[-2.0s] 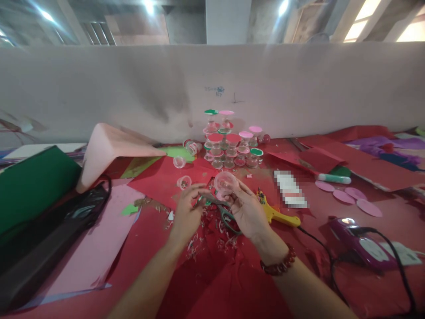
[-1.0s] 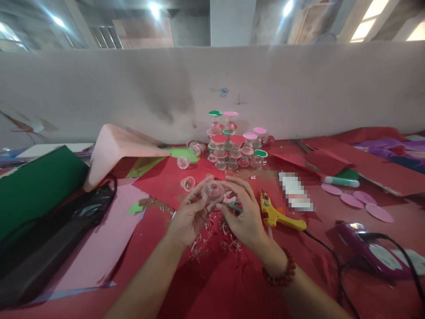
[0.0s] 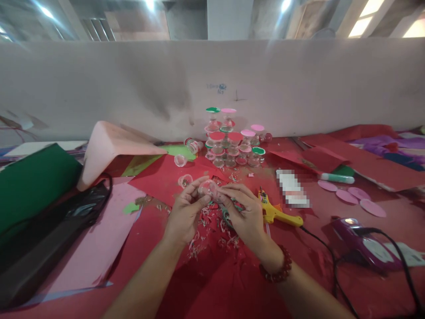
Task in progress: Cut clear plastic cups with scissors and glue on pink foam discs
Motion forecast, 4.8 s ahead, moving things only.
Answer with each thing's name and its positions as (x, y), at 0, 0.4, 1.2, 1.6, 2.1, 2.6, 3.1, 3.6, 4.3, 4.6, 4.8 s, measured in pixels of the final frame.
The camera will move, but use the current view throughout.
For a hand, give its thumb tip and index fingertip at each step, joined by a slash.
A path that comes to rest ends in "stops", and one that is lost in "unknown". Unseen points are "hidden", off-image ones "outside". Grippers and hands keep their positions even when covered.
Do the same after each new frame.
clear plastic cup: (209, 190) (212, 192) (207, 187) (214, 185) (209, 187) (201, 186) (204, 188) (205, 189) (205, 193) stops
yellow hot glue gun: (274, 213) (274, 213) (274, 213) (268, 208) (297, 191) (246, 196) (242, 196) (241, 198) stops
left hand: (212, 196)/(206, 178) (217, 201)/(212, 181) (212, 196)/(207, 184) (212, 190)/(211, 187) (203, 192)/(204, 191) (198, 191)/(198, 192) (203, 193)/(202, 193) (203, 193)/(201, 194) (201, 194)/(198, 195) (198, 194)/(194, 196) (198, 195)/(193, 196)
right hand: (223, 197)/(216, 190) (227, 195)/(221, 195) (222, 202)/(216, 205) (290, 225)/(274, 208) (275, 193)/(272, 192) (241, 197)/(234, 209) (237, 197)/(234, 211) (236, 197)/(233, 213) (234, 200)/(234, 216) (234, 202)/(236, 218) (234, 203)/(238, 215)

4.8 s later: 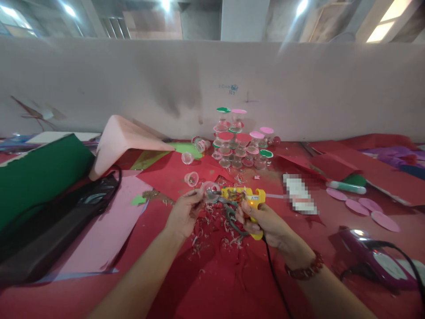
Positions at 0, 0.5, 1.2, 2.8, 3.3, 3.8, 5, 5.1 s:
clear plastic cup: (210, 192) (211, 194) (211, 193) (221, 190) (222, 189) (221, 190) (227, 191) (226, 191)
yellow hot glue gun: (249, 199) (250, 199) (250, 197) (272, 205) (279, 211) stops
left hand: (204, 192)/(200, 193) (205, 193)/(202, 193) (204, 194)/(203, 193) (218, 194)/(217, 196) (217, 184)/(214, 180) (215, 180)/(218, 179) (222, 184)/(228, 185) (225, 186)/(229, 187)
right hand: (241, 202)/(244, 215) (243, 200)/(245, 213) (244, 197)/(244, 211) (290, 215)/(270, 199) (229, 185)/(226, 189) (230, 187)/(233, 194) stops

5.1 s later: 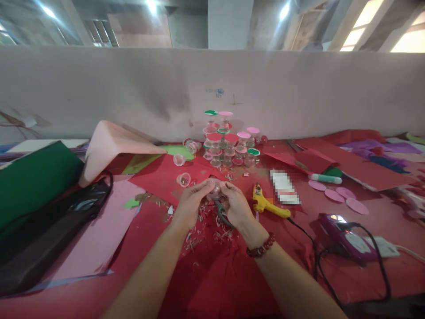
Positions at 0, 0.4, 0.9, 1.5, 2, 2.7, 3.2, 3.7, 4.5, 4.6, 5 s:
clear plastic cup: (214, 189) (219, 186) (217, 188) (220, 188) (221, 187) (223, 189) (226, 188) (225, 190) stops
left hand: (214, 184)/(218, 185) (217, 187)/(220, 180) (214, 184)/(219, 186) (220, 187)/(225, 185) (221, 187)/(224, 183) (222, 189)/(223, 182) (226, 191)/(224, 182) (228, 199)/(223, 179) (225, 193)/(225, 181) (228, 197)/(224, 181) (223, 189)/(225, 182)
right hand: (218, 184)/(221, 189) (223, 182)/(225, 186) (220, 184)/(221, 189) (221, 183)/(222, 188) (221, 183)/(221, 189) (223, 185)/(225, 190) (227, 181)/(228, 190) (230, 181)/(227, 186) (227, 183)/(229, 191) stops

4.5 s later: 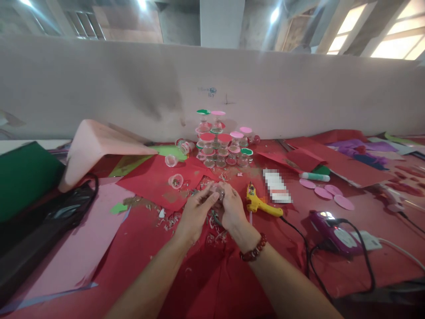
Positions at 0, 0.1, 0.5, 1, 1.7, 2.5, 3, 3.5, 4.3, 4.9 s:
clear plastic cup: (218, 191) (218, 192) (217, 193) (219, 192) (219, 190) (211, 191) (213, 192) (217, 189) (207, 186) (204, 190)
left hand: (218, 194)/(218, 183) (220, 198)/(217, 182) (215, 191)/(218, 183) (217, 194)/(218, 182) (224, 205)/(218, 179) (205, 193)/(208, 189) (206, 193)/(209, 192) (202, 189)/(205, 193) (200, 187)/(194, 182) (201, 184)/(202, 180)
right hand: (220, 184)/(222, 192) (221, 184)/(221, 190) (219, 185)/(220, 192) (221, 183)/(220, 189) (223, 183)/(220, 186) (217, 183)/(213, 190) (217, 183)/(217, 188) (224, 178)/(222, 186) (227, 177)/(221, 183) (210, 186)/(210, 190)

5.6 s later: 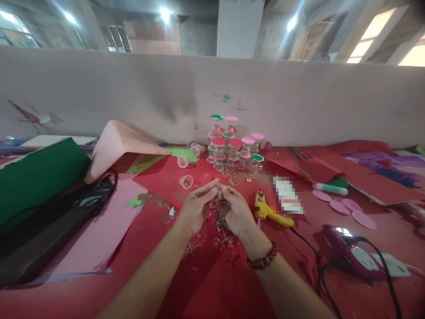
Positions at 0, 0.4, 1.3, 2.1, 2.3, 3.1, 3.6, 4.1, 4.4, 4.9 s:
left hand: (218, 190)/(218, 180) (221, 193)/(220, 181) (219, 191)/(221, 182) (215, 196)/(220, 193) (214, 195)/(220, 193) (208, 188)/(211, 188) (216, 193)/(219, 180) stops

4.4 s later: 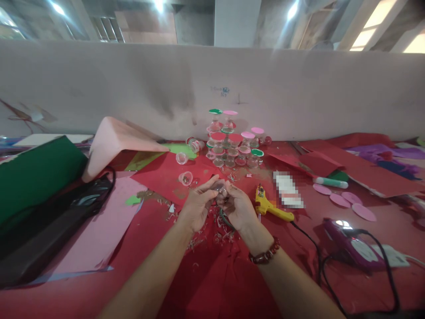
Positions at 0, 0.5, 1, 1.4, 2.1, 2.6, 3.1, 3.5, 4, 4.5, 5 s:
clear plastic cup: (221, 189) (221, 189) (221, 189) (222, 190) (221, 190) (218, 192) (220, 190) (211, 183) (214, 186) (213, 184) (213, 183)
left hand: (219, 192)/(219, 177) (218, 191)/(219, 176) (220, 197)/(219, 176) (217, 188)/(218, 176) (226, 192)/(221, 176) (212, 181)/(218, 180) (218, 186)/(218, 187) (209, 183)/(205, 186) (215, 186)/(212, 191) stops
right hand: (225, 182)/(225, 189) (224, 183)/(225, 189) (226, 182)/(226, 191) (224, 183)/(226, 188) (224, 184)/(226, 187) (222, 184)/(224, 188) (227, 178)/(225, 185) (216, 189)/(218, 182) (225, 185)/(221, 186) (220, 186)/(219, 185) (223, 186)/(218, 186)

